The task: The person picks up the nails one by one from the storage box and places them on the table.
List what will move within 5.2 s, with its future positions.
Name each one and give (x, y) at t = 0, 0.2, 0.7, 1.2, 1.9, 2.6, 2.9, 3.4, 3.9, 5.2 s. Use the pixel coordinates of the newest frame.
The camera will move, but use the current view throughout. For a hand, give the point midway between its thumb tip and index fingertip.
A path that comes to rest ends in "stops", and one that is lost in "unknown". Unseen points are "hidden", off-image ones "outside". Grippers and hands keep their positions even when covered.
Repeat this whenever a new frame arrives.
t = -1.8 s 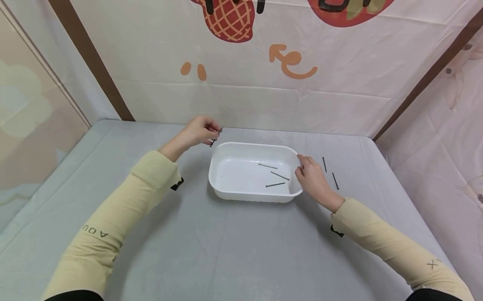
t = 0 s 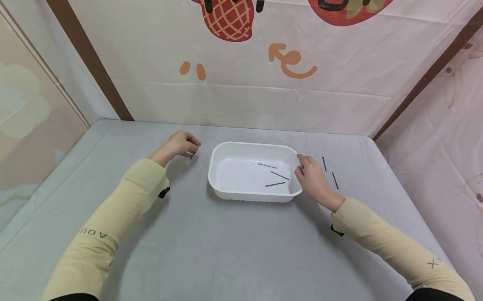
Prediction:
dark metal nail: (195, 150) (195, 153) (193, 158) (194, 162) stops
left hand: (189, 148) (188, 150) (185, 156) (183, 160) (187, 152) (196, 146) (199, 144) (204, 141) (211, 140) (230, 144)

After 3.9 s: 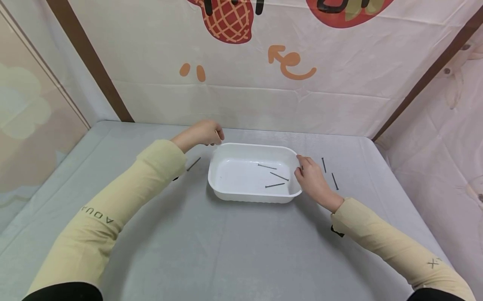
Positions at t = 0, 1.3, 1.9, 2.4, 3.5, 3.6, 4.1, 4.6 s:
left hand: (211, 142) (230, 145) (238, 146) (243, 147) (260, 156) (260, 156) (261, 160) (262, 164)

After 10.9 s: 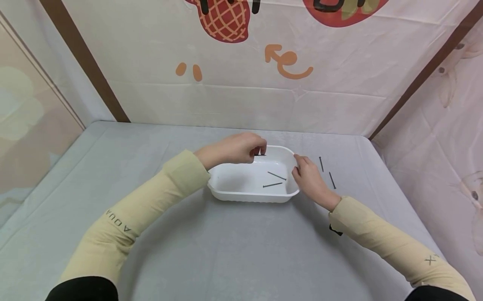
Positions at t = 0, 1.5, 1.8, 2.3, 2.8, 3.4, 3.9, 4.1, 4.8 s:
dark metal nail: (260, 155) (233, 147) (228, 146) (217, 148) (208, 148) (198, 151) (189, 154) (186, 156) (177, 159)
left hand: (245, 155) (222, 148) (217, 146) (209, 146) (200, 145) (190, 148) (182, 151) (178, 152) (169, 156)

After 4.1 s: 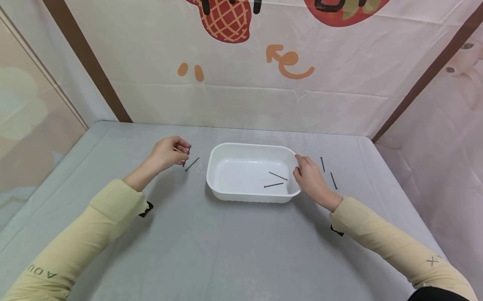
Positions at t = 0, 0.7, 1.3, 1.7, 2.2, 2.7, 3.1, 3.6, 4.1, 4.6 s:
dark metal nail: (187, 156) (178, 158) (171, 163) (169, 168) (168, 171) stops
left hand: (179, 152) (170, 156) (163, 162) (161, 166) (159, 170) (158, 172) (159, 169) (161, 163) (166, 157) (172, 154)

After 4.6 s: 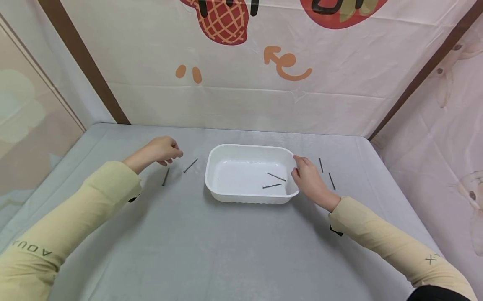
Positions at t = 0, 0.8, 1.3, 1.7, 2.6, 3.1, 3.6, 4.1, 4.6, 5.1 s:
left hand: (170, 155) (183, 152) (191, 148) (199, 143) (221, 135) (233, 137) (245, 141) (255, 148) (264, 152) (268, 159)

